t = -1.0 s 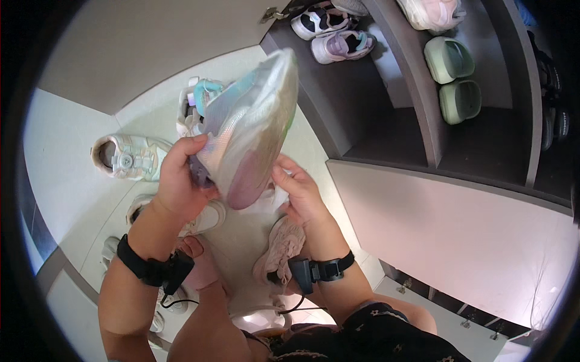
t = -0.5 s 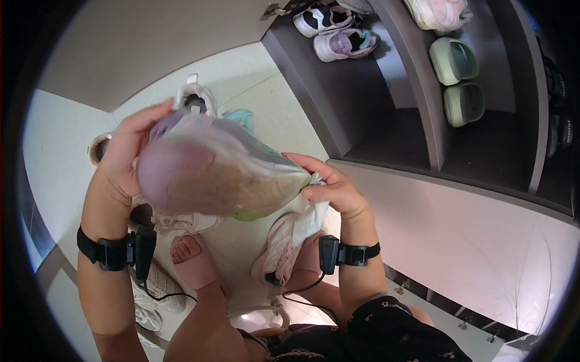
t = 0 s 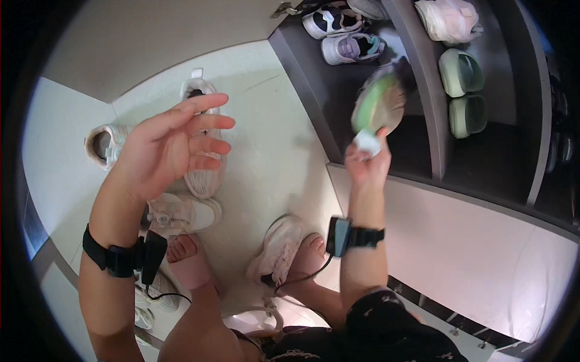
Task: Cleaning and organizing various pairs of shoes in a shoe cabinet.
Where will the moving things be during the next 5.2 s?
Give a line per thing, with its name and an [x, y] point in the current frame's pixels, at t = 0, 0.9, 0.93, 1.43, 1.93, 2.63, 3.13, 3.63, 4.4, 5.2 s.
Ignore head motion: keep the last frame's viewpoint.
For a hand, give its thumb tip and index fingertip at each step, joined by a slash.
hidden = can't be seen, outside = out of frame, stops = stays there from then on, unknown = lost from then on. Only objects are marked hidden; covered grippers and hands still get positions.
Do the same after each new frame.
pastel sneaker with green and purple sole: [379, 101] [384, 36] [385, 37] [382, 34] [385, 40] [380, 37] [373, 42] stops
white cleaning wipe: [367, 142] [374, 49] [375, 49] [364, 52] [366, 50] [360, 65] [314, 122] [252, 219] [331, 271] hidden
left hand: [185, 102]/[223, 98] [198, 112]/[223, 115] [199, 112]/[224, 115] [211, 117]/[230, 120] [194, 122]/[214, 124] [171, 126]/[194, 127] [114, 116]/[135, 108] [129, 190]/[131, 185] [156, 204]/[146, 195] [450, 93]/[442, 66]
right hand: [385, 127]/[372, 121] [378, 49]/[368, 42] [377, 49]/[368, 42] [377, 47]/[369, 50] [380, 51]/[374, 48] [379, 44]/[370, 56] [337, 93]/[326, 103] [261, 199]/[261, 190] [359, 243]/[353, 213] [377, 332]/[379, 309]

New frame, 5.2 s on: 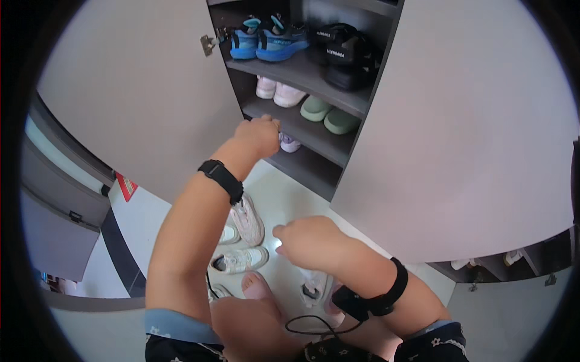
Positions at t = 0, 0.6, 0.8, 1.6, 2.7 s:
pair of blue and black sneakers: [267, 43] [271, 39] [269, 42] [219, 124] [318, 155]
left hand: [267, 137]/[271, 126] [264, 55]/[265, 31] [266, 54]/[262, 34] [208, 162]/[201, 148] [343, 166]/[341, 163]
right hand: [281, 242]/[285, 232] [277, 218]/[283, 211] [276, 217]/[282, 212] [268, 235]/[271, 228] [321, 247]/[314, 233]

